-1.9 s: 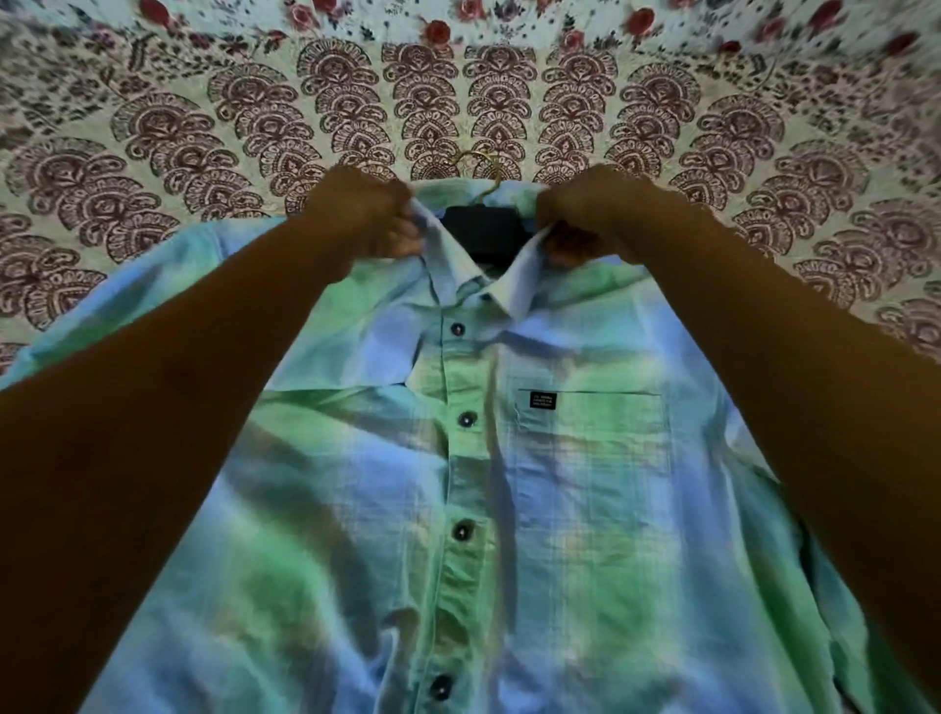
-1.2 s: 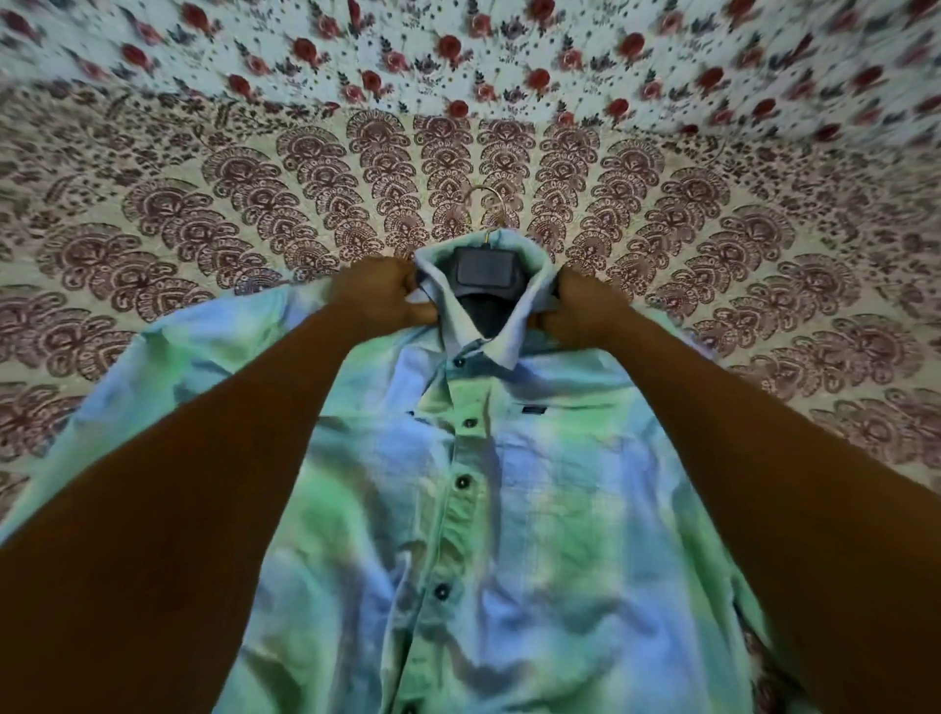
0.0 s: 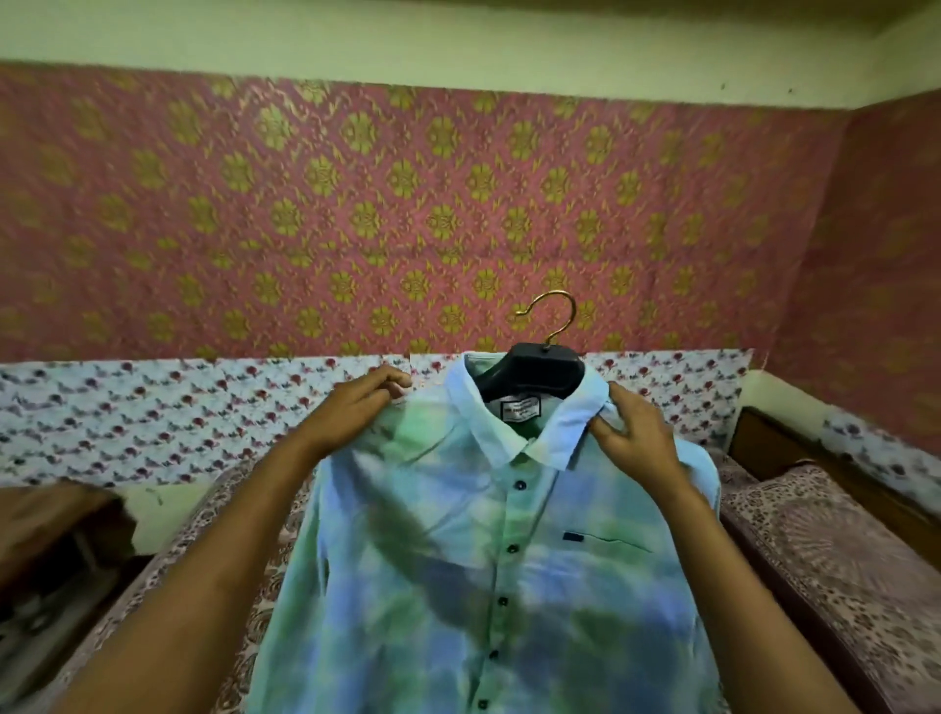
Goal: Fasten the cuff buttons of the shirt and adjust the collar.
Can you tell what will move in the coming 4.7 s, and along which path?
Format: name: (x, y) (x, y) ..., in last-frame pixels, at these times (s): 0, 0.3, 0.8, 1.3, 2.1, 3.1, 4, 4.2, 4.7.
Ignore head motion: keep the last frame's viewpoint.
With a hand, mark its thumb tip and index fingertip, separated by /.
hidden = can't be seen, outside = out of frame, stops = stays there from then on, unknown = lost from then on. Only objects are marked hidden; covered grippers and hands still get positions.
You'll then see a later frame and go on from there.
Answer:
green and blue plaid shirt: (503, 559) (549, 552) (584, 511) (566, 498) (497, 498) (520, 493) (490, 486) (485, 484) (499, 484)
black hanger with metal hook: (538, 367) (572, 348) (638, 302) (582, 300) (548, 292) (565, 290) (523, 273) (513, 268) (537, 269)
left hand: (396, 393)/(412, 388) (390, 412)/(412, 403) (372, 366)/(367, 367) (510, 335)/(500, 311) (470, 317)/(439, 313) (489, 317)/(463, 311) (472, 300)/(459, 265) (460, 296)/(453, 262) (483, 294)/(475, 260)
right hand: (588, 410)/(586, 389) (635, 392)/(630, 372) (697, 347)/(696, 346) (634, 346)/(651, 351) (678, 380)/(675, 390) (642, 347)/(655, 319) (636, 364)/(623, 356) (666, 387)/(660, 368) (703, 429)/(704, 429)

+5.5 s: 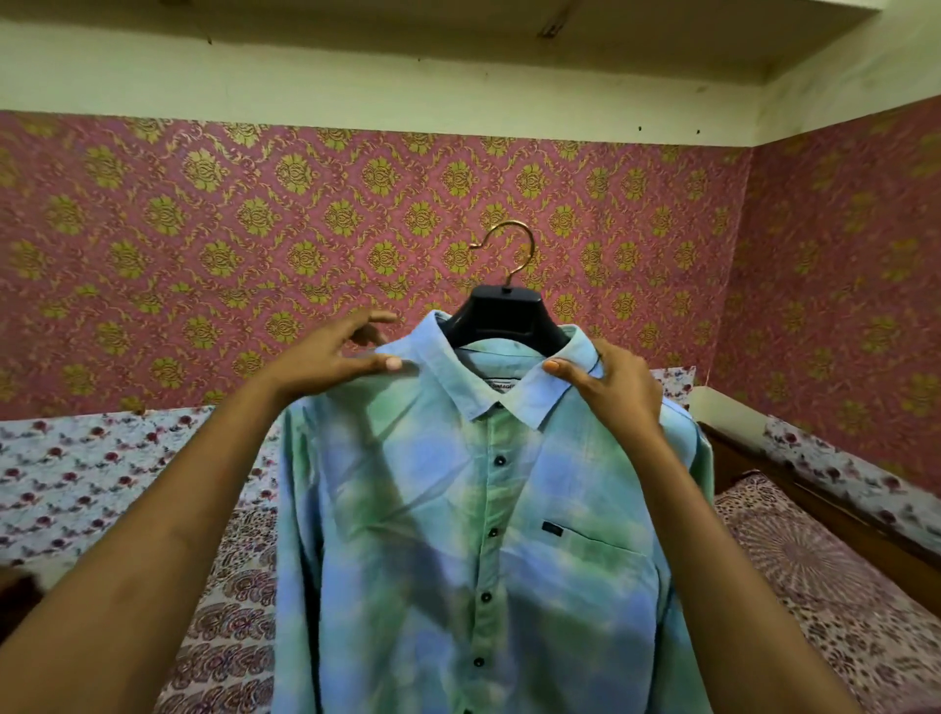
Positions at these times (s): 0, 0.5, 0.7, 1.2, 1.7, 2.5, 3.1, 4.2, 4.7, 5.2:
green and blue plaid shirt: (490, 530) (566, 534) (572, 539) (565, 615) hidden hidden hidden hidden hidden hidden
black hanger with metal hook: (504, 314) (584, 327) (587, 324) (641, 357) hidden hidden hidden hidden hidden hidden
left hand: (405, 368)/(402, 320) (358, 405)/(363, 402) (382, 370)/(391, 361) (547, 407)/(561, 358) unknown
right hand: (544, 356)/(569, 348) (627, 369)/(646, 371) (632, 367)/(661, 375) (698, 423)/(762, 444) unknown

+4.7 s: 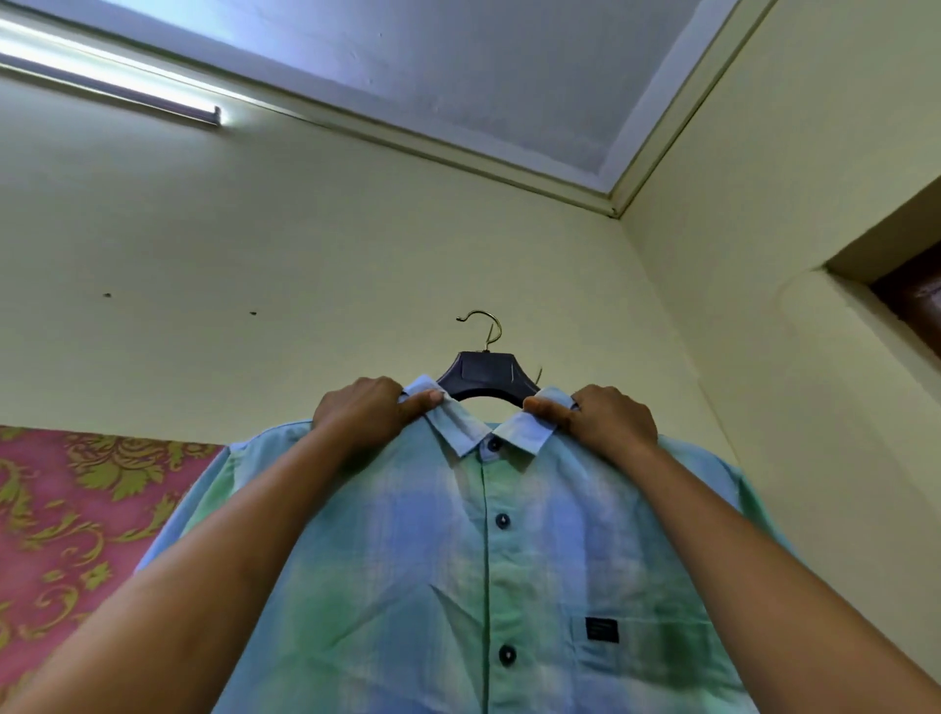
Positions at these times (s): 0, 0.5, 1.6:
green and blue plaid shirt: (493, 574) (491, 553) (497, 616)
black hanger with metal hook: (487, 372) (490, 374) (491, 399)
left hand: (440, 391)/(396, 418) (455, 383)/(411, 406) (439, 425)/(408, 397)
right hand: (526, 403)/(575, 429) (524, 395)/(565, 420) (542, 430)/(561, 414)

